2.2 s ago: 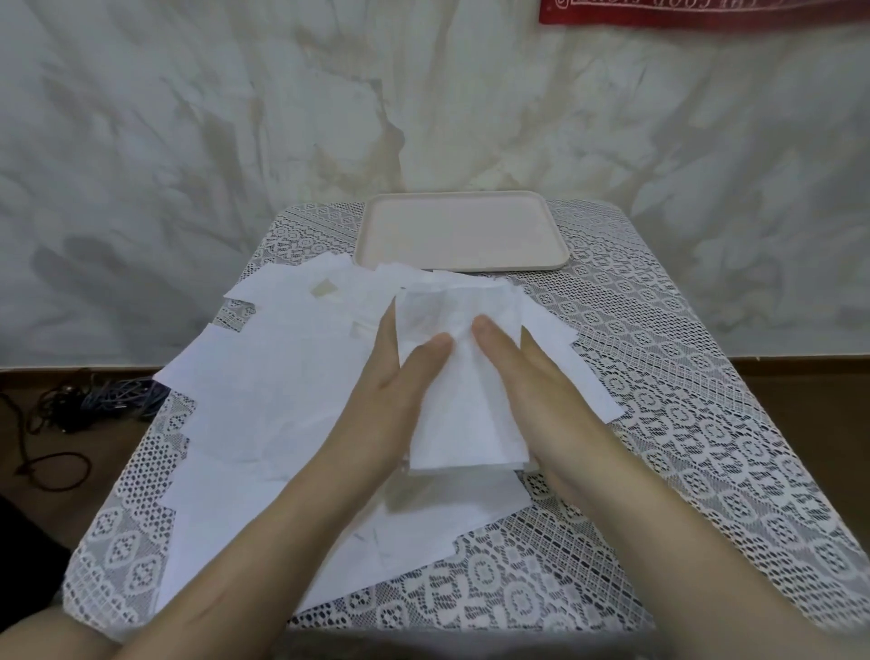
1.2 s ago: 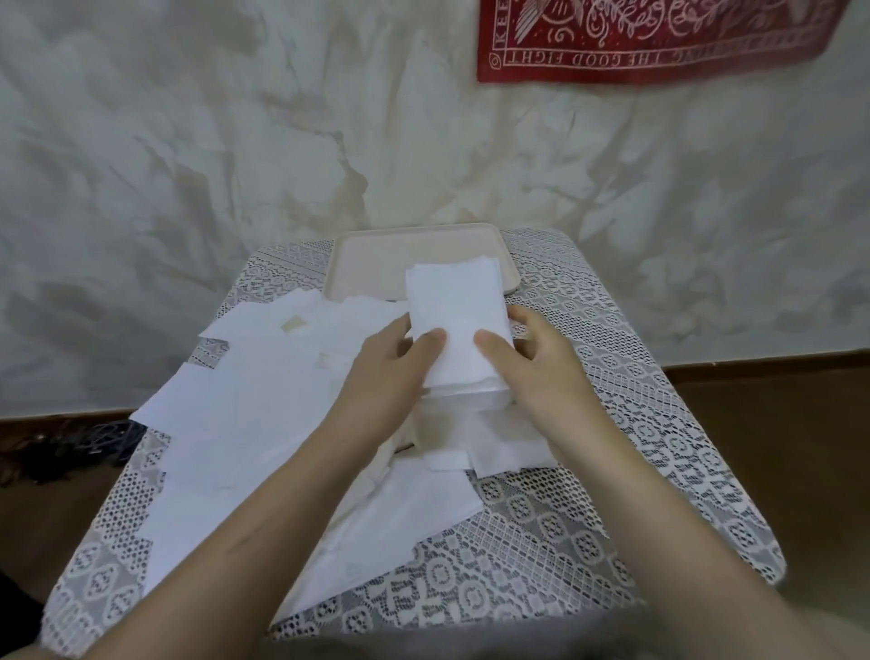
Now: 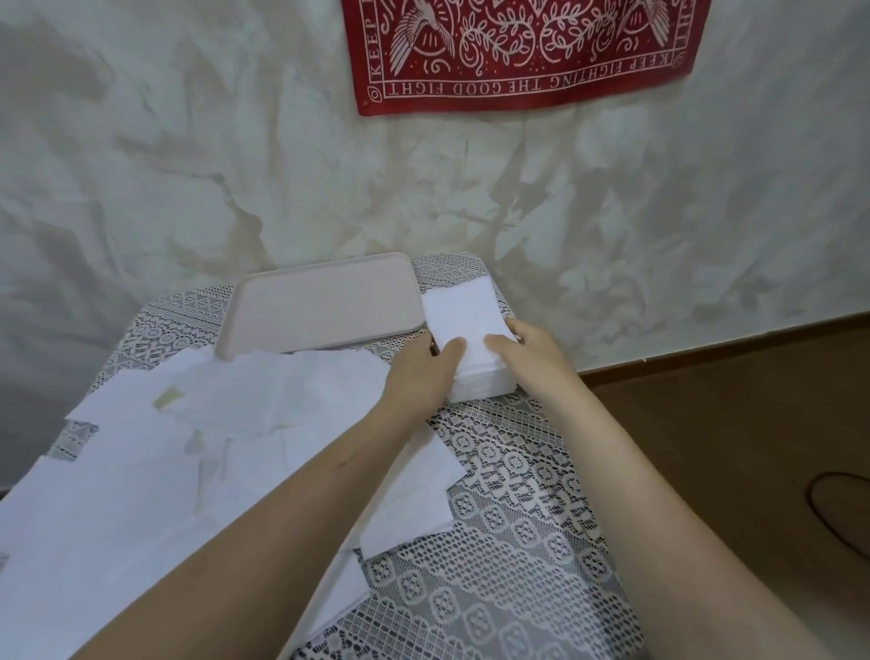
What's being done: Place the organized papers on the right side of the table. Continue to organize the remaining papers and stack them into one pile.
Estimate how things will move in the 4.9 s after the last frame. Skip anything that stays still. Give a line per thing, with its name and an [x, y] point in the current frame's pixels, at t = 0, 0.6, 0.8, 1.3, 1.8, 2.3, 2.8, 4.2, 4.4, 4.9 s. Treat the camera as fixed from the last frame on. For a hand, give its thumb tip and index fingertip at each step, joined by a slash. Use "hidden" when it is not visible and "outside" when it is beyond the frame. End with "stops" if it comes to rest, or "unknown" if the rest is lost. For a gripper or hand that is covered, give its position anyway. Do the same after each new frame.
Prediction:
small bundle of white paper napkins: hidden hidden hidden hidden hidden [383, 465] [365, 466] [334, 488] [303, 492] [243, 481]
left hand: [463, 334]/[459, 354] [419, 338]/[399, 309] [377, 347]/[360, 310] [243, 434]/[231, 380] [231, 482]/[231, 458] [249, 477]/[265, 461] [249, 475]/[267, 464] [257, 476]/[275, 469] [256, 479]/[270, 465] [219, 477]/[242, 449]
right hand: [491, 333]/[482, 327] [489, 326]/[504, 311] [469, 326]/[490, 299] [335, 436]/[354, 401] [292, 476]/[307, 454] [362, 457]/[393, 405] [361, 443]/[389, 402] [346, 425]/[352, 430] [332, 429]/[330, 440] [355, 456]/[377, 455]

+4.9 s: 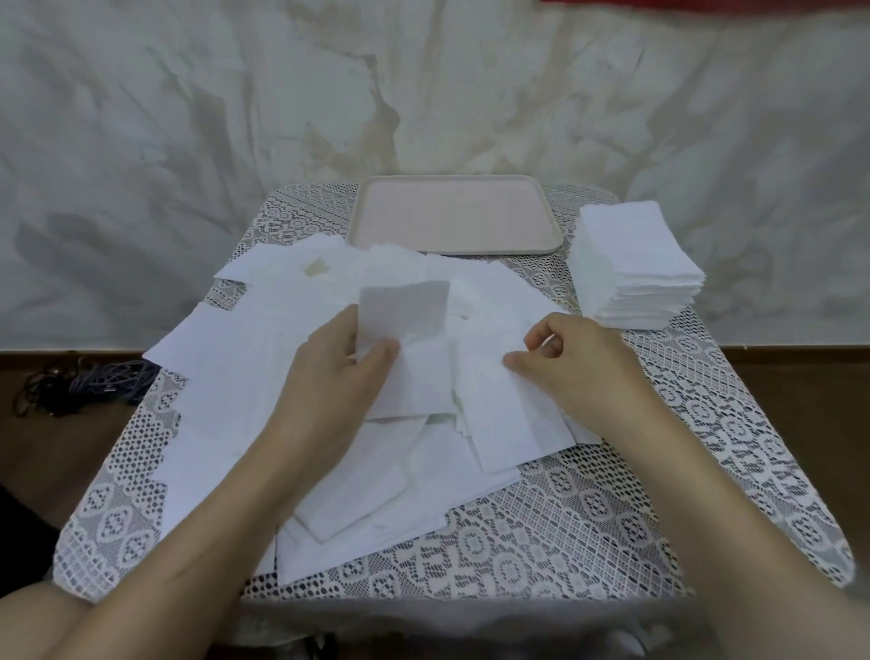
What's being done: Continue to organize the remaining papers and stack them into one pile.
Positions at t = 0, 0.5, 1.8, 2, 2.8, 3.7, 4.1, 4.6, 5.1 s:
small bundle of white paper napkins: [405, 350] [398, 355] [429, 373] [397, 354] [394, 355] [399, 356] [422, 361] [427, 362] [401, 357]
white paper napkin: [506, 397] [503, 356] hidden hidden hidden hidden hidden hidden hidden
white paper napkin: hidden hidden hidden [500, 389] [501, 382] [496, 325] [435, 356] hidden hidden
left hand: [388, 340]/[405, 321] [378, 337]/[408, 336] [422, 346]/[435, 348] [390, 325]/[406, 333] [377, 330]/[403, 326] [367, 331]/[401, 320] [388, 329]/[422, 322] [394, 338]/[425, 329] [376, 346]/[404, 345]
right hand: [505, 353]/[528, 356] [527, 311]/[530, 322] [464, 335]/[472, 349] [493, 325]/[502, 339] [505, 363]/[522, 362] [508, 315]/[507, 319] [452, 340]/[472, 350] [457, 343]/[470, 347] [543, 336]/[551, 326]

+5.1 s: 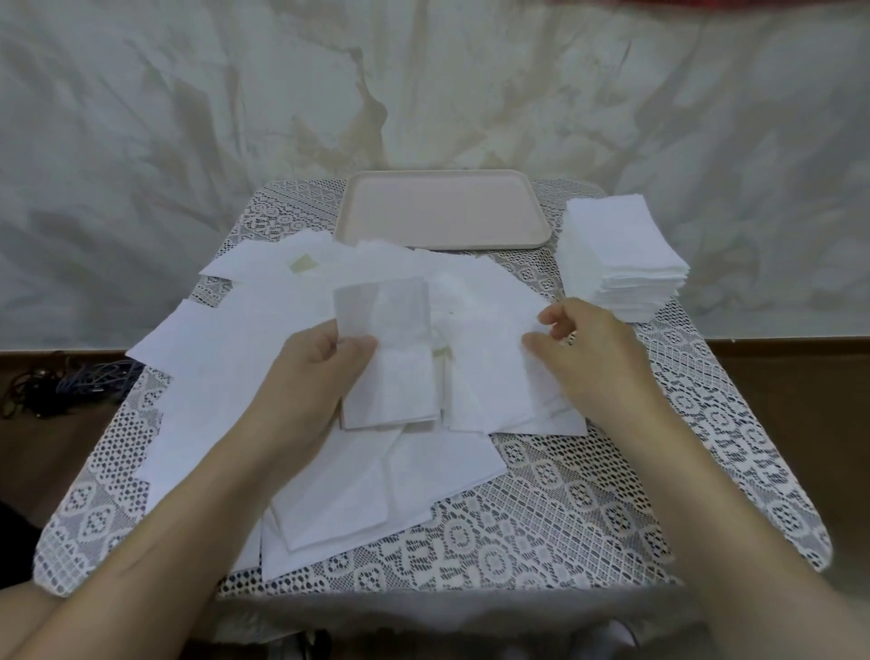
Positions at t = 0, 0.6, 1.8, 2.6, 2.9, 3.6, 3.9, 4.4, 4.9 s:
small bundle of white paper napkins: [387, 352] [389, 354] [379, 352] [407, 359] [415, 362] [426, 362] [428, 365] [393, 349] [390, 346]
white paper napkin: [492, 370] [496, 376] [522, 347] [451, 355] [444, 361] hidden hidden hidden hidden
left hand: [361, 342]/[390, 340] [368, 345]/[399, 341] [357, 344]/[386, 326] [375, 333]/[407, 325] [380, 330]/[420, 332] [386, 336]/[419, 333] [403, 348]/[424, 343] [367, 345]/[390, 330] [363, 341]/[386, 329]
right hand: [529, 330]/[537, 320] [497, 350]/[524, 355] [525, 335]/[542, 344] [471, 336]/[489, 346] [455, 338]/[471, 348] [446, 335]/[464, 344] [452, 344]/[468, 356] [534, 347]/[549, 340] [536, 328]/[534, 332]

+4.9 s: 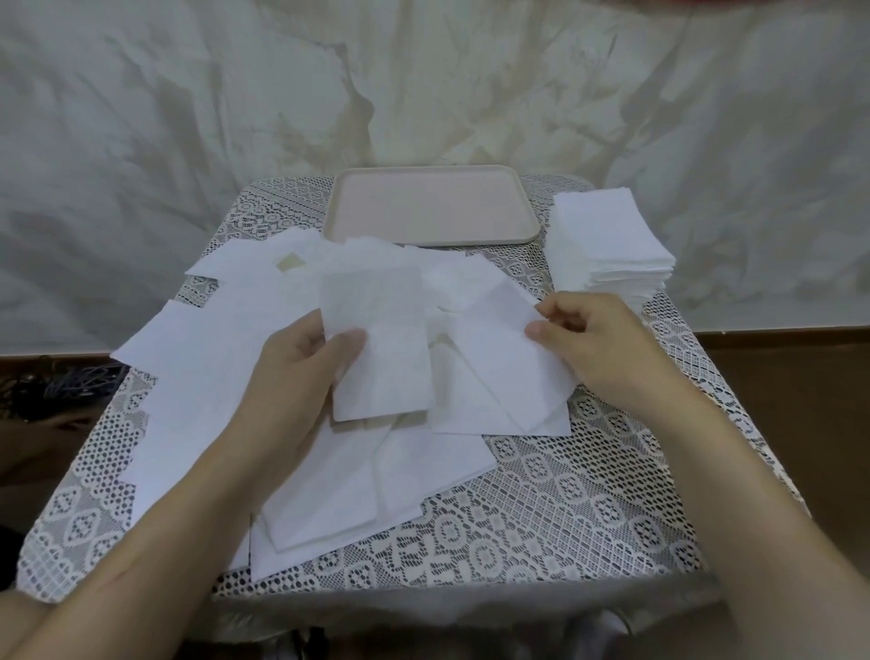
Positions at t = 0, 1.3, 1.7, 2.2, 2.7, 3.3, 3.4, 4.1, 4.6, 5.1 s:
small bundle of white paper napkins: [378, 343] [370, 339] [370, 340] [369, 342] [369, 342] [386, 343] [390, 345] [406, 343] [411, 353] [407, 353]
fanned bunch of white paper napkins: [511, 357] [501, 366] [504, 349] [502, 342] [503, 314] [444, 332] [440, 336] hidden hidden hidden
left hand: [351, 338]/[374, 326] [344, 332]/[368, 321] [346, 334]/[367, 322] [343, 334]/[366, 318] [334, 324]/[360, 318] [350, 324]/[379, 302] [355, 323]/[383, 303] [365, 325]/[396, 310] stops
right hand: [524, 322]/[523, 327] [515, 357]/[516, 347] [525, 335]/[517, 329] [503, 338]/[520, 326] [506, 309]/[505, 292] [441, 329]/[445, 323] [439, 332]/[444, 325] [448, 327]/[441, 323] [444, 333]/[437, 341] [434, 338]/[428, 337]

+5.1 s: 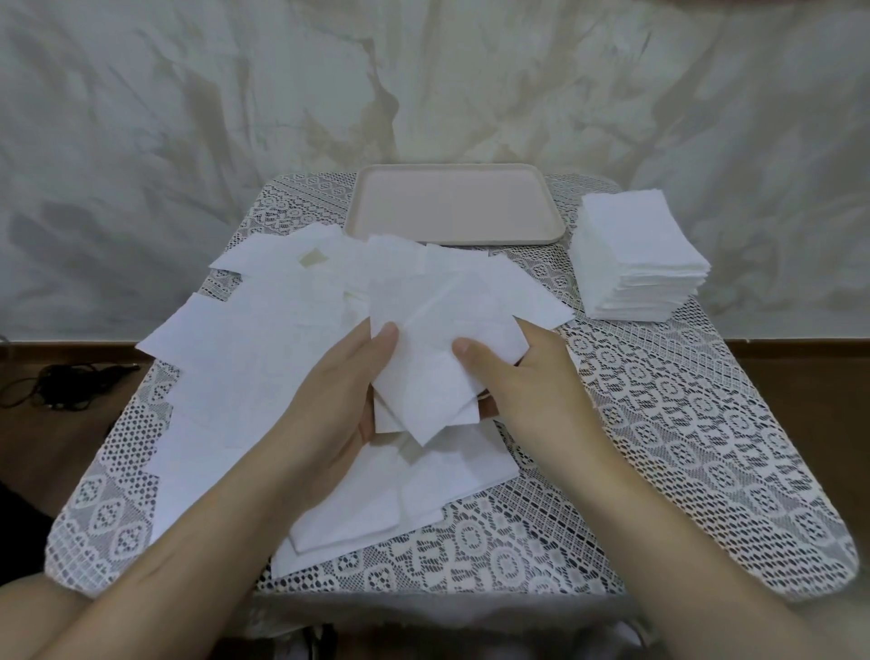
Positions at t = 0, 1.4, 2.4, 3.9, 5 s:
small bundle of white paper napkins: [431, 354] [427, 363] [388, 342] [381, 343] [381, 344]
left hand: [394, 326]/[425, 313] [404, 328]/[418, 306] [386, 317]/[389, 302] [374, 320]/[384, 304] [377, 324]/[385, 307]
right hand: [460, 339]/[452, 338] [446, 336]/[453, 357] [504, 324]/[507, 317] [515, 336]/[528, 327] [519, 333]/[533, 336]

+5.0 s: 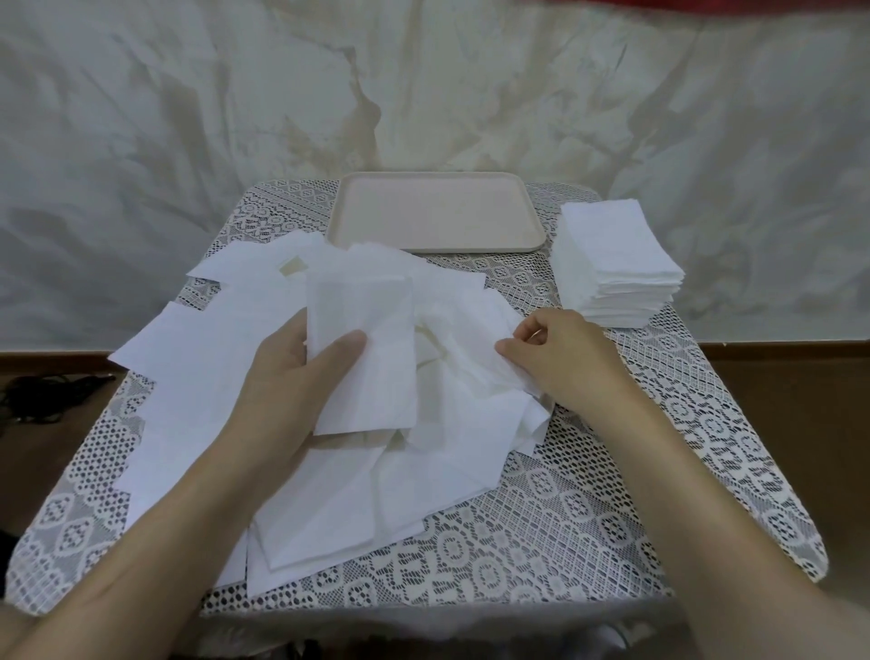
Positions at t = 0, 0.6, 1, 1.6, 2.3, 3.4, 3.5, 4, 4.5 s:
small bundle of white paper napkins: [362, 354] [364, 355] [363, 353] [364, 343] [403, 346] [400, 349] [401, 349] [377, 344] [388, 359]
few white paper napkins: [483, 343] [493, 322] [489, 308] [486, 300] hidden hidden hidden hidden hidden
left hand: [357, 333]/[366, 317] [355, 334]/[365, 317] [348, 330]/[362, 312] [332, 318]/[353, 292] [356, 322]/[386, 298] [358, 317]/[392, 308] [368, 329]/[391, 304] [368, 335]/[376, 313] [374, 347]/[381, 329]
right hand: [501, 341]/[514, 344] [530, 309]/[532, 318] [522, 303]/[526, 308] [509, 291]/[528, 310] [447, 320]/[449, 333] [439, 328]/[451, 343] [436, 329]/[449, 342] [451, 343]/[451, 344] [470, 379]/[484, 352]

